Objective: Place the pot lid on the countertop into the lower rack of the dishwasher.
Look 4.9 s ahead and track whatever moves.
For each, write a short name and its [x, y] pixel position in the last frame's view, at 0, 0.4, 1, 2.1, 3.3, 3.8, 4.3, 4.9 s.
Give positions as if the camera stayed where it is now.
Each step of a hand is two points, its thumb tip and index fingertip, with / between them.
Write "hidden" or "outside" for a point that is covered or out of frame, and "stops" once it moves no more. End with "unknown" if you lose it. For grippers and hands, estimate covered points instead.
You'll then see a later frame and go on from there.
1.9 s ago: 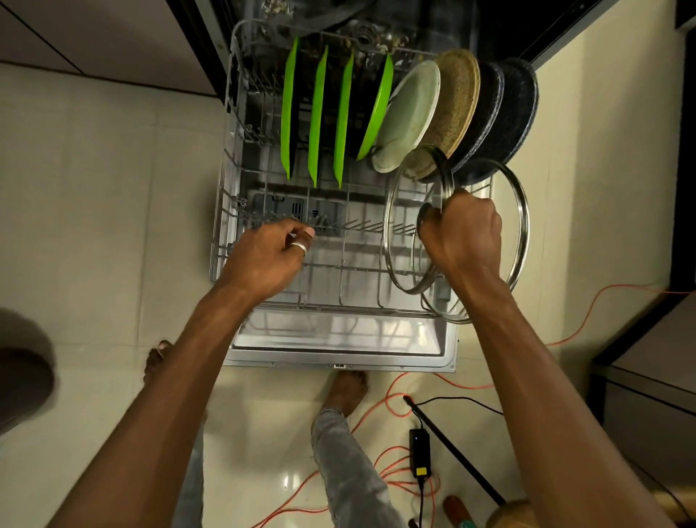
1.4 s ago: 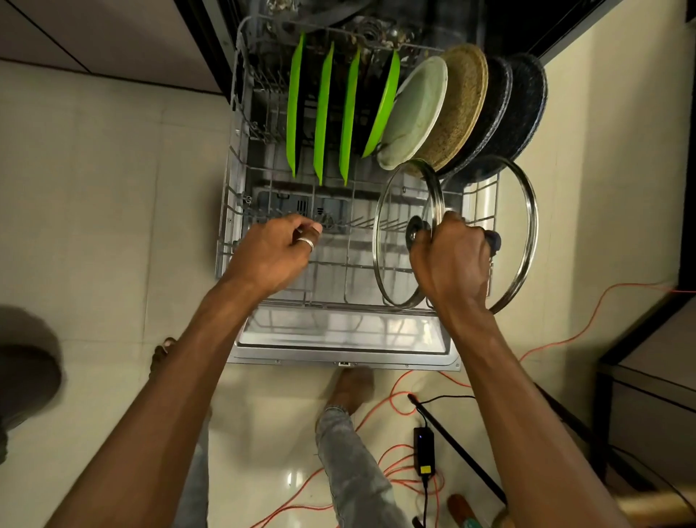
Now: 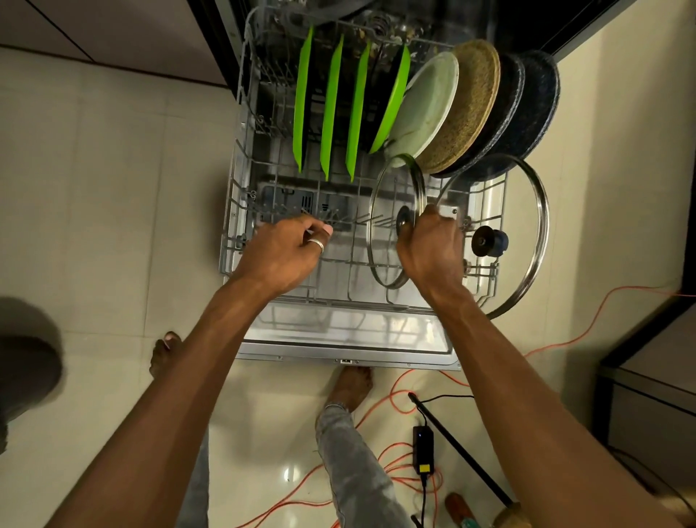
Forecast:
medium glass pot lid: [396, 222] [392, 235] [387, 244] stops
right hand: [412, 216]/[421, 220] [402, 243]/[418, 236] [392, 237]/[422, 242] unknown

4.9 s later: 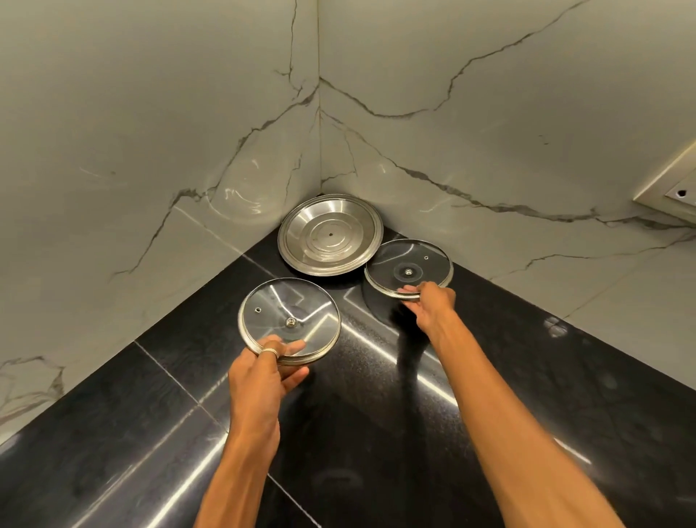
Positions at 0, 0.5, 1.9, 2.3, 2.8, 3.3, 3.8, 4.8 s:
small glass pot lid: [409, 269] [509, 463] hidden hidden outside outside outside outside
smallest glass pot lid: [289, 320] [395, 410] hidden hidden outside outside outside outside
left hand: [288, 343]/[289, 336] [374, 425]/[402, 432] unknown
right hand: [415, 295]/[415, 287] [545, 521]/[540, 505] unknown

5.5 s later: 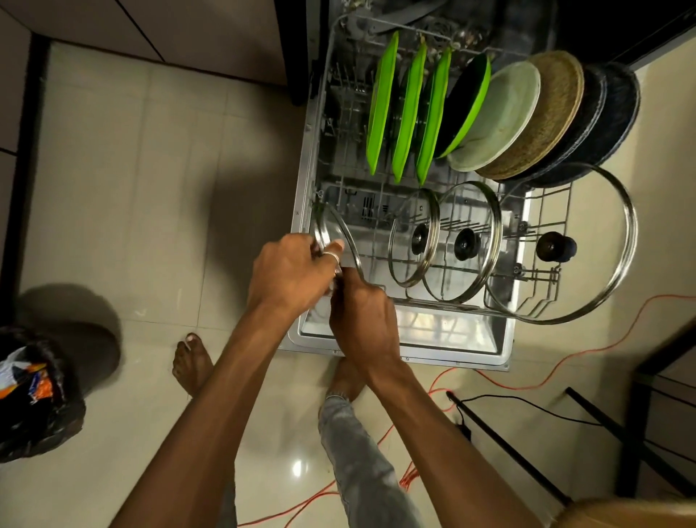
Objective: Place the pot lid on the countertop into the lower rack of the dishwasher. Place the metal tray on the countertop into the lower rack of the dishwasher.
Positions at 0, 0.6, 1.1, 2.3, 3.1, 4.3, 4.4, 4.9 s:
smallest glass pot lid: [337, 246] [383, 234] [385, 222] [386, 220] hidden hidden hidden hidden
left hand: [339, 237]/[327, 264] [325, 240]/[324, 257] [325, 241]/[325, 255] [328, 229]/[328, 240] unknown
right hand: [342, 288]/[337, 280] [382, 251]/[379, 251] [383, 238]/[377, 235] [370, 244]/[382, 244] unknown

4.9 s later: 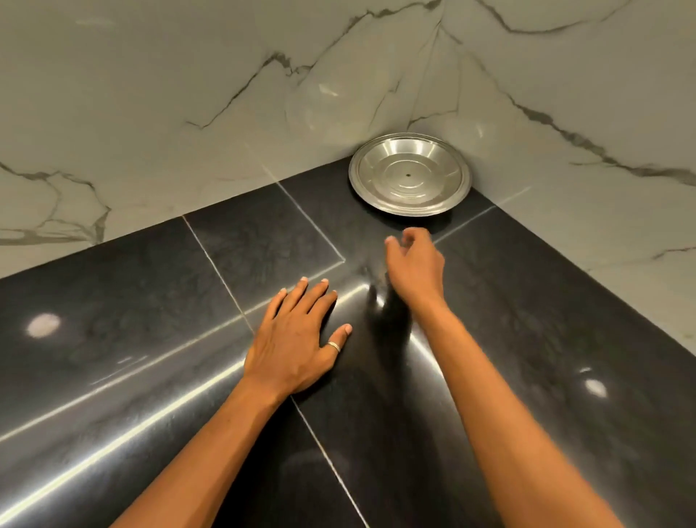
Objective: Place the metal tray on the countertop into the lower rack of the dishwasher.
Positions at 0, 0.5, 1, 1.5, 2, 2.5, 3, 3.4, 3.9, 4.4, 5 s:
round metal tray: [409, 174] [410, 169] [390, 231] outside hidden hidden hidden hidden hidden hidden outside
left hand: [347, 325]/[333, 289] [347, 320]/[334, 287] [346, 323]/[335, 292] [290, 437]/[366, 433] outside unknown
right hand: [390, 238]/[400, 236] [399, 212]/[407, 204] [402, 290]/[401, 279] outside unknown

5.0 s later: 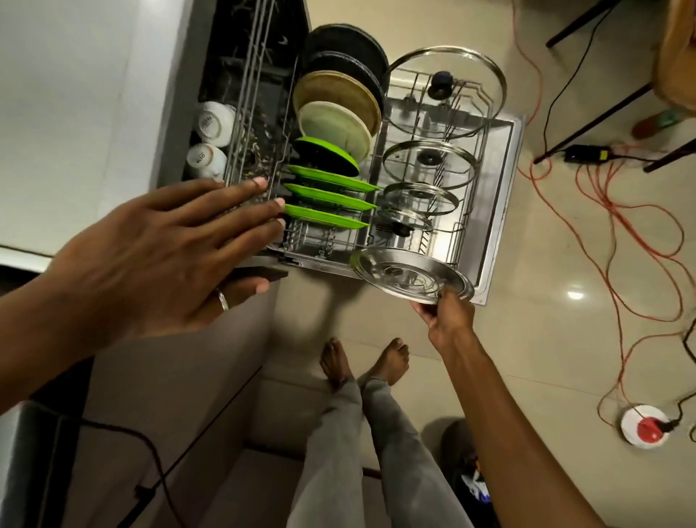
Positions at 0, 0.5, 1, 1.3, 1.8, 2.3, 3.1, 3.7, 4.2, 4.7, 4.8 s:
round metal tray: [411, 274] [406, 263] [407, 263] [411, 262] [407, 257] [401, 254] [400, 251] [401, 264] [398, 257] stops
left hand: [262, 273]/[277, 206] [259, 274]/[277, 208] [258, 277]/[277, 209] [259, 277]/[274, 209] [260, 279]/[275, 210] [262, 281]/[275, 211] [261, 282]/[275, 209] [263, 284]/[277, 209] [263, 285]/[276, 210] [260, 273]/[263, 205] [260, 269]/[258, 205]
right hand: [436, 290]/[433, 285] [425, 276]/[426, 270] [427, 273]/[426, 272] [432, 271]/[430, 271] [425, 268]/[424, 266] [414, 266]/[410, 259] [421, 261]/[416, 252] [404, 273]/[399, 262] [403, 257]/[397, 252] [408, 244]/[397, 263] [403, 249]/[394, 268]

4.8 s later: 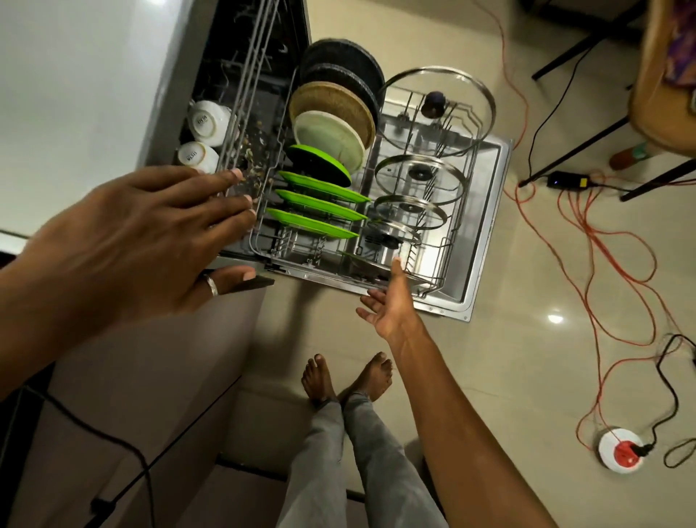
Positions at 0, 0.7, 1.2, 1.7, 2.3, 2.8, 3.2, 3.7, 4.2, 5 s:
left hand: [249, 263]/[251, 201] [440, 360]/[414, 325] [469, 235]/[440, 233] [582, 223]/[518, 223] [493, 236]/[463, 233] [465, 226]/[451, 215] [416, 213]/[405, 200] [355, 191]/[336, 185] [308, 184]/[278, 166] [329, 187]/[293, 169]
right hand: [391, 259]/[382, 279] [464, 294]/[461, 300] [509, 219]/[504, 173] [587, 166]/[544, 130] [492, 215]/[473, 193] [474, 195]/[462, 193] [432, 180]/[420, 184] [371, 177]/[349, 164] [314, 162]/[291, 144] [324, 164]/[298, 143]

